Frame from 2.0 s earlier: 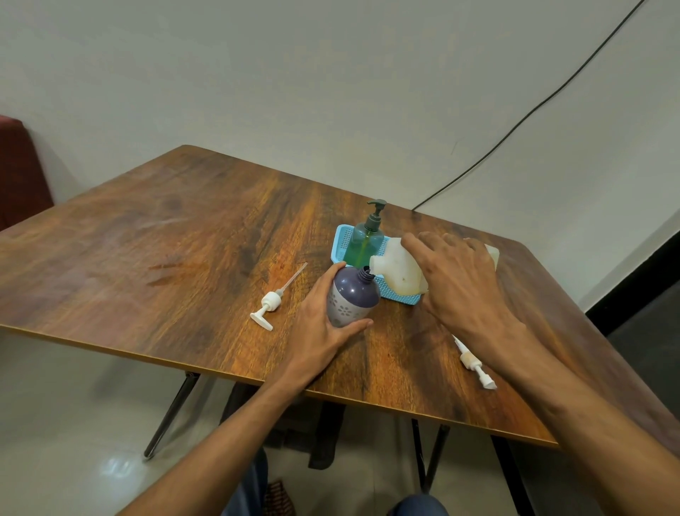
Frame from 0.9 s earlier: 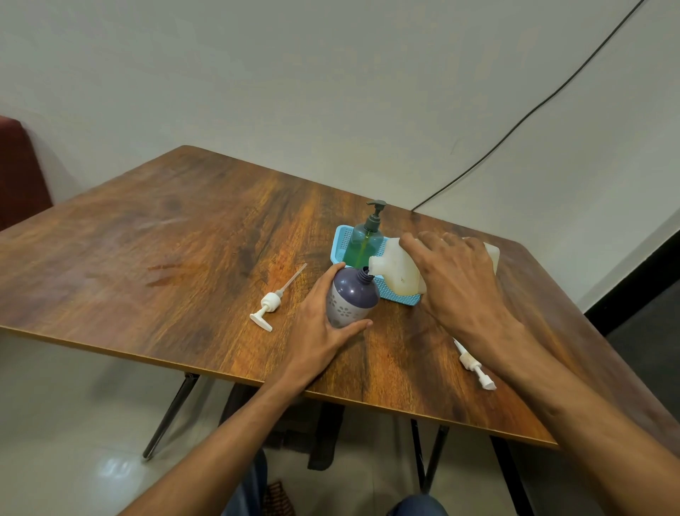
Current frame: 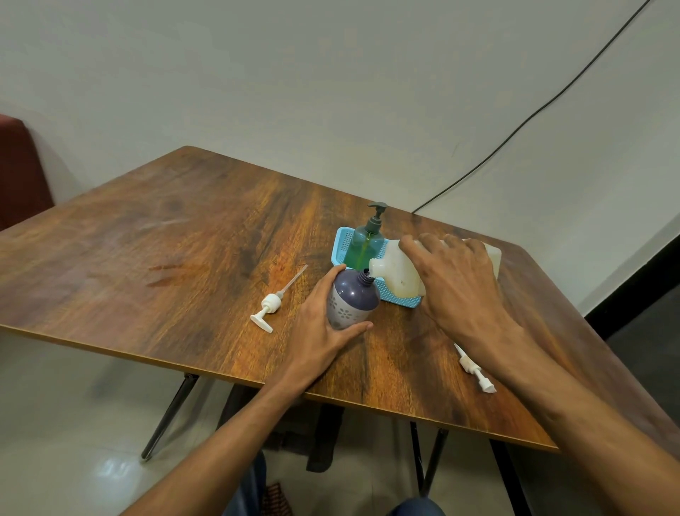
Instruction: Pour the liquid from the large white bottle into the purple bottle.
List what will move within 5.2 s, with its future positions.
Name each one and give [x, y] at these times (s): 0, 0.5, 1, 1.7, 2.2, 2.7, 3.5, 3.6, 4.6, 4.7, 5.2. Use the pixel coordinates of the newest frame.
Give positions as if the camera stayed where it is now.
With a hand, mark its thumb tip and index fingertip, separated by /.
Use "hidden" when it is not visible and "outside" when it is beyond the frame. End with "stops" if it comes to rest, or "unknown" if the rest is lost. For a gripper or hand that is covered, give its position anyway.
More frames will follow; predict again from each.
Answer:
large white bottle: [418, 268] [419, 268] [419, 267] [422, 266] [423, 265] [425, 265] [424, 263] [424, 263] [432, 256] [432, 255] [436, 252]
right hand: [413, 297]/[405, 241] [411, 295]/[403, 239] [413, 297]/[404, 240] [411, 298]/[402, 240] [414, 296]/[403, 240] [416, 296]/[403, 239] [414, 291]/[400, 236] [414, 290]/[400, 235] [427, 283]/[403, 234] stops

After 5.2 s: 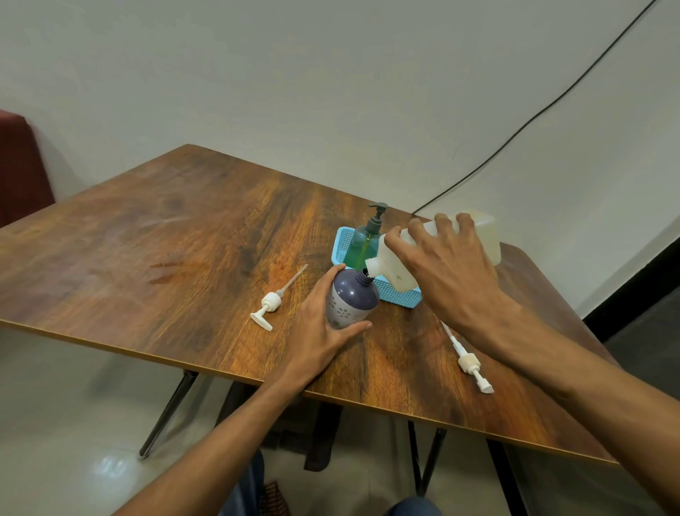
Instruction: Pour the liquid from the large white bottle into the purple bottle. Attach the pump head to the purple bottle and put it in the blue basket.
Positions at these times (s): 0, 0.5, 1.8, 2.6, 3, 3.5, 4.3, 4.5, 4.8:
large white bottle: [436, 252] [435, 250] [419, 295] [432, 323] stops
white pump head with thin tube: [271, 302] [271, 302] [271, 302] [271, 302] [271, 302] [271, 302] [268, 288] [266, 270] [286, 234]
left hand: [373, 323]/[341, 266] [373, 322]/[341, 267] [370, 319]/[341, 268] [373, 322]/[340, 270] [364, 334]/[321, 264] [292, 323]/[274, 281] [275, 297]/[271, 284] [269, 280]/[272, 263] [292, 245]/[283, 221]
right hand: [422, 281]/[400, 229] [420, 279]/[398, 228] [398, 314]/[429, 274] [409, 325]/[464, 307] [420, 352]/[464, 347] [317, 330]/[369, 300] [314, 316]/[356, 286] stops

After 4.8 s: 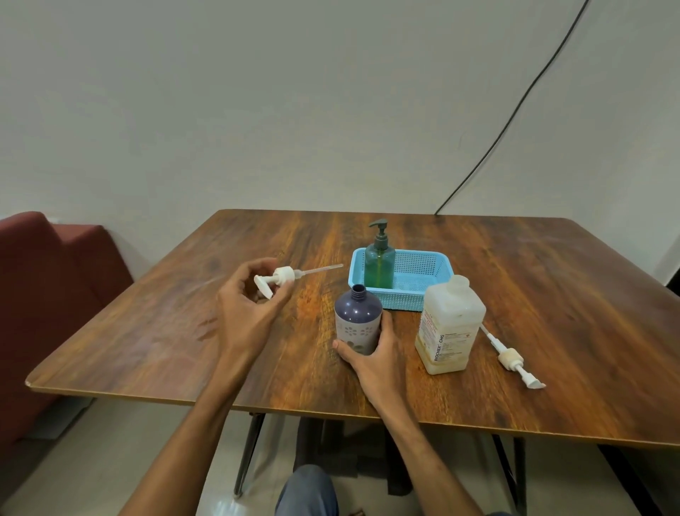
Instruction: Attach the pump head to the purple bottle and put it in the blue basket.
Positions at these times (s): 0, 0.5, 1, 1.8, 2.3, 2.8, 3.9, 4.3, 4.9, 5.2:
white pump head with thin tube: [284, 276] [304, 241] [306, 235] [350, 266] [357, 281] stops
left hand: [290, 284]/[279, 265] [309, 242]/[305, 234] [317, 235]/[311, 231] [356, 274]/[349, 273] [364, 291]/[358, 287] [363, 289]/[359, 274] [363, 293]/[352, 278] [371, 294]/[354, 278] [371, 292]/[362, 275] [362, 295]/[355, 273]

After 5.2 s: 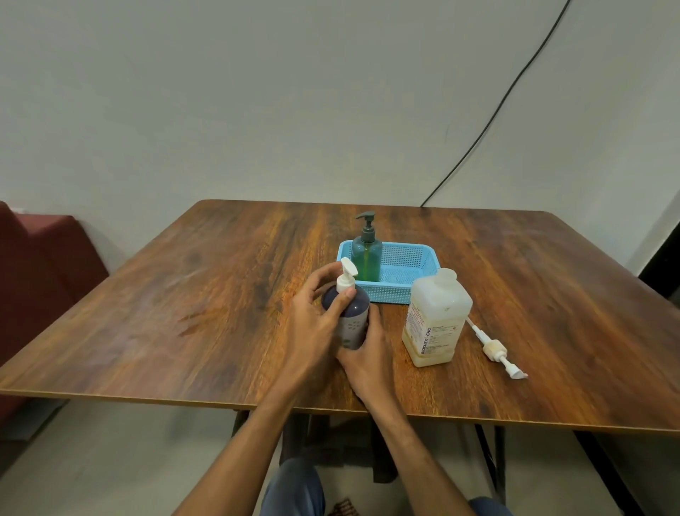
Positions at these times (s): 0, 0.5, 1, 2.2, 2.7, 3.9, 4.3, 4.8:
purple bottle: [348, 316] [349, 316] [349, 316] [421, 207] [417, 250] [410, 261] [404, 236] [396, 222]
white pump head with thin tube: [345, 280] [346, 279] [346, 279] [432, 157] [423, 212] [414, 230] [409, 206] [399, 195]
blue plastic basket: [389, 272] [389, 272] [389, 272] [389, 272] [389, 272] [387, 273] [384, 249] [379, 233]
left hand: [350, 288]/[343, 266] [346, 287]/[348, 272] [351, 286]/[345, 271] [347, 220]/[346, 208] [352, 235]/[351, 228] [337, 269]/[338, 269] [339, 244]/[339, 246] [339, 228]/[337, 230]
right hand: [324, 337]/[357, 296] [324, 338]/[358, 297] [324, 337]/[355, 298] [406, 219]/[430, 186] [411, 256]/[421, 228] [431, 281]/[433, 271] [425, 255]/[428, 244] [417, 237]/[418, 230]

